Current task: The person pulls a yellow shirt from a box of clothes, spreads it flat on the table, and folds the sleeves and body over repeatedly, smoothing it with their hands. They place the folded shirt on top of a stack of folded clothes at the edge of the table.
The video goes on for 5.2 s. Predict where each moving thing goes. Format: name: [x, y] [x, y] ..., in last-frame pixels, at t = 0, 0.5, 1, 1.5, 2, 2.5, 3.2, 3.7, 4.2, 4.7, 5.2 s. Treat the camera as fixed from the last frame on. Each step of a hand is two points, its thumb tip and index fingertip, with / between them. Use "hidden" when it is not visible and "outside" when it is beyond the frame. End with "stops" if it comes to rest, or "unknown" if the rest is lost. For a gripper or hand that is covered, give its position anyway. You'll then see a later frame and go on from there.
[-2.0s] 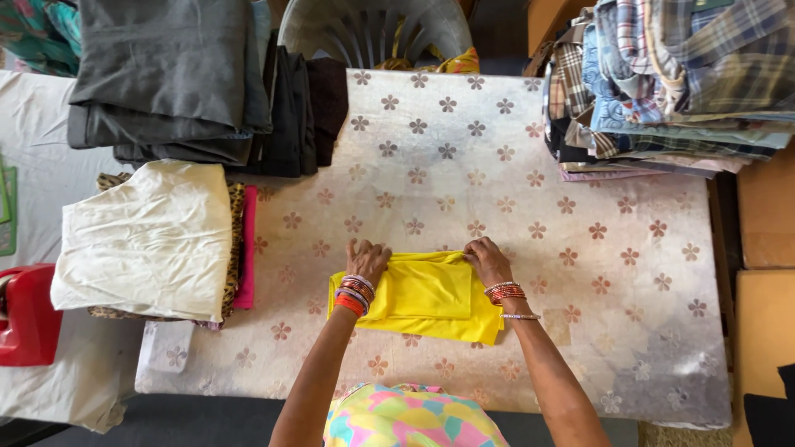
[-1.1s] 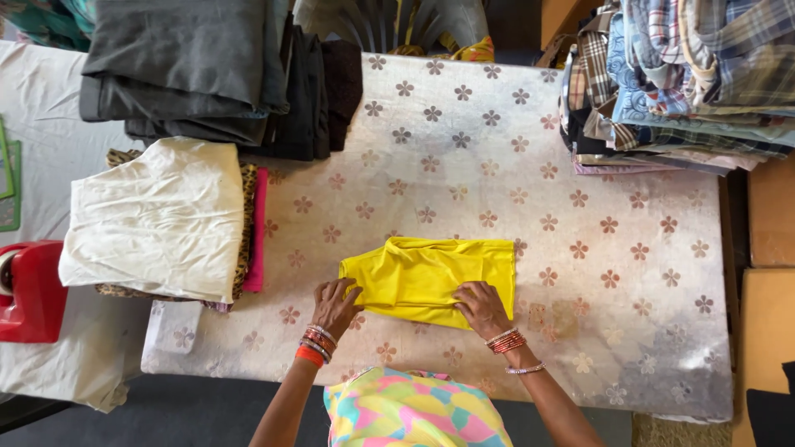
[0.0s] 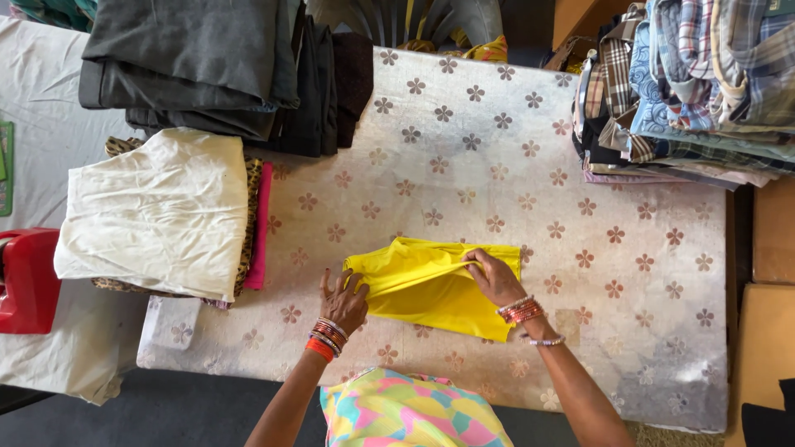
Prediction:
yellow shirt: [431, 286] [417, 267] [420, 271] [432, 276] [435, 273] [436, 272] [421, 268] [428, 265] [425, 270] stops
left hand: [364, 298]/[364, 288] [348, 211]/[343, 208] [374, 231]/[385, 219] [393, 224]/[398, 218] [404, 238]/[406, 232] [398, 240]/[407, 228] [359, 290]/[334, 281] [361, 296]/[344, 293] [357, 303]/[351, 295] [355, 305]/[343, 293] [357, 326]/[357, 295]
right hand: [466, 265]/[467, 259] [446, 175]/[444, 168] [478, 213]/[476, 208] [499, 257]/[499, 247] [502, 253]/[503, 247] [497, 254]/[501, 237] [497, 247]/[510, 231] [522, 315]/[528, 312] [497, 319]/[513, 316] [503, 319]/[510, 325] [490, 326]/[506, 330]

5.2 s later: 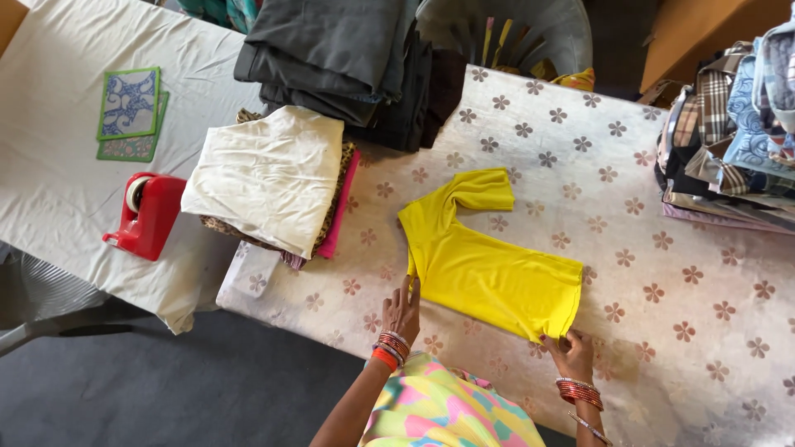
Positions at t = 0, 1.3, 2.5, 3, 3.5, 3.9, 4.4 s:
yellow shirt: [484, 271] [478, 275] [469, 293] stops
left hand: [409, 309]/[414, 279] [406, 288]/[405, 281] [403, 310]/[393, 302] [401, 314]/[390, 296] [401, 309]/[391, 298] [401, 308]/[391, 299] [403, 299]/[389, 279]
right hand: [541, 334]/[557, 343] [545, 342]/[543, 345] [550, 290]/[554, 280] [552, 278]/[553, 269] [574, 300]/[579, 296] [559, 284]/[567, 287] [557, 280]/[575, 271]

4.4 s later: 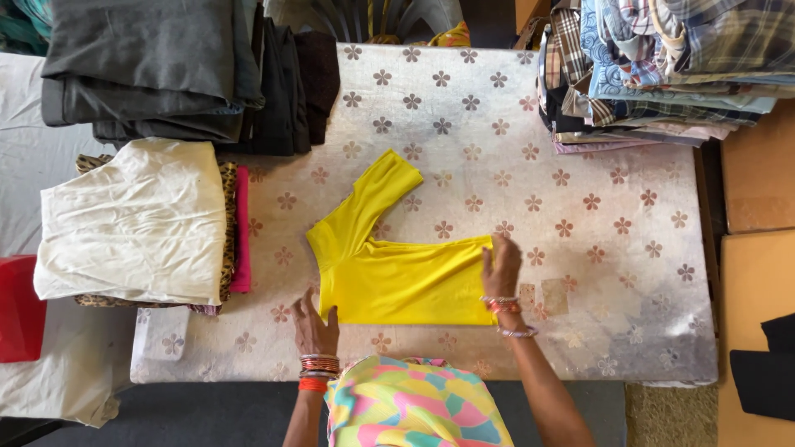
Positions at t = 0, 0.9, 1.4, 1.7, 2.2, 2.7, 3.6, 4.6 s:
left hand: [335, 307]/[315, 290] [409, 305]/[410, 274] [355, 287]/[345, 268] [310, 240]/[300, 220] [314, 236]/[310, 224] [309, 246]/[297, 245] [334, 295]/[341, 288] [378, 274]/[368, 244]
right hand: [478, 247]/[492, 234] [412, 293]/[427, 260] [484, 240]/[508, 220] [401, 182]/[392, 161] [384, 166]/[372, 163] [416, 182]/[399, 176] [454, 291]/[444, 287] [456, 266]/[483, 243]

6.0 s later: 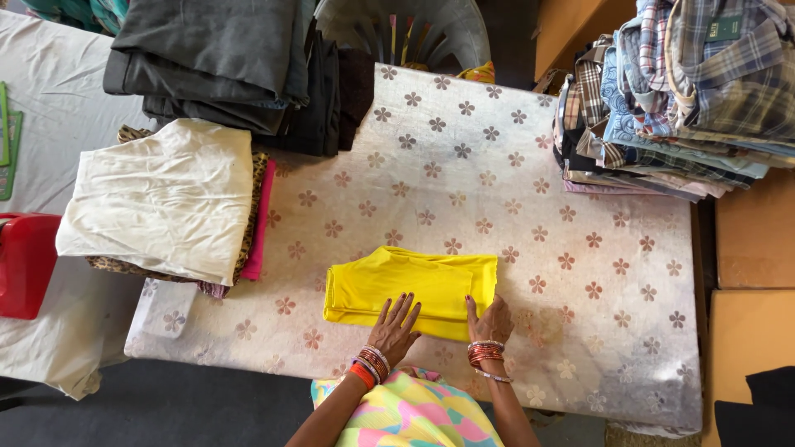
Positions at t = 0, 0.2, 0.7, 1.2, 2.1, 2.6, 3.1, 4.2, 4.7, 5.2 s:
yellow shirt: [411, 289] [410, 290] [407, 290] [383, 287] [356, 293] [362, 290] [368, 289] [370, 286] [365, 290] [365, 292]
left hand: [420, 335]/[418, 304] [417, 333]/[415, 304] [417, 314]/[407, 288] [372, 307]/[403, 308] [356, 333]/[356, 328] [371, 303]/[368, 278] [349, 262]/[338, 236] [345, 294]/[316, 281] [340, 290]/[325, 286] [342, 281]/[330, 273]
right hand: [468, 298]/[494, 298] [469, 295]/[493, 300] [456, 295]/[471, 295] [404, 284]/[422, 268] [354, 293]/[353, 267] [373, 300]/[376, 270] [371, 299]/[376, 266] [393, 317]/[406, 290] [443, 325]/[457, 298] [446, 322]/[461, 300]

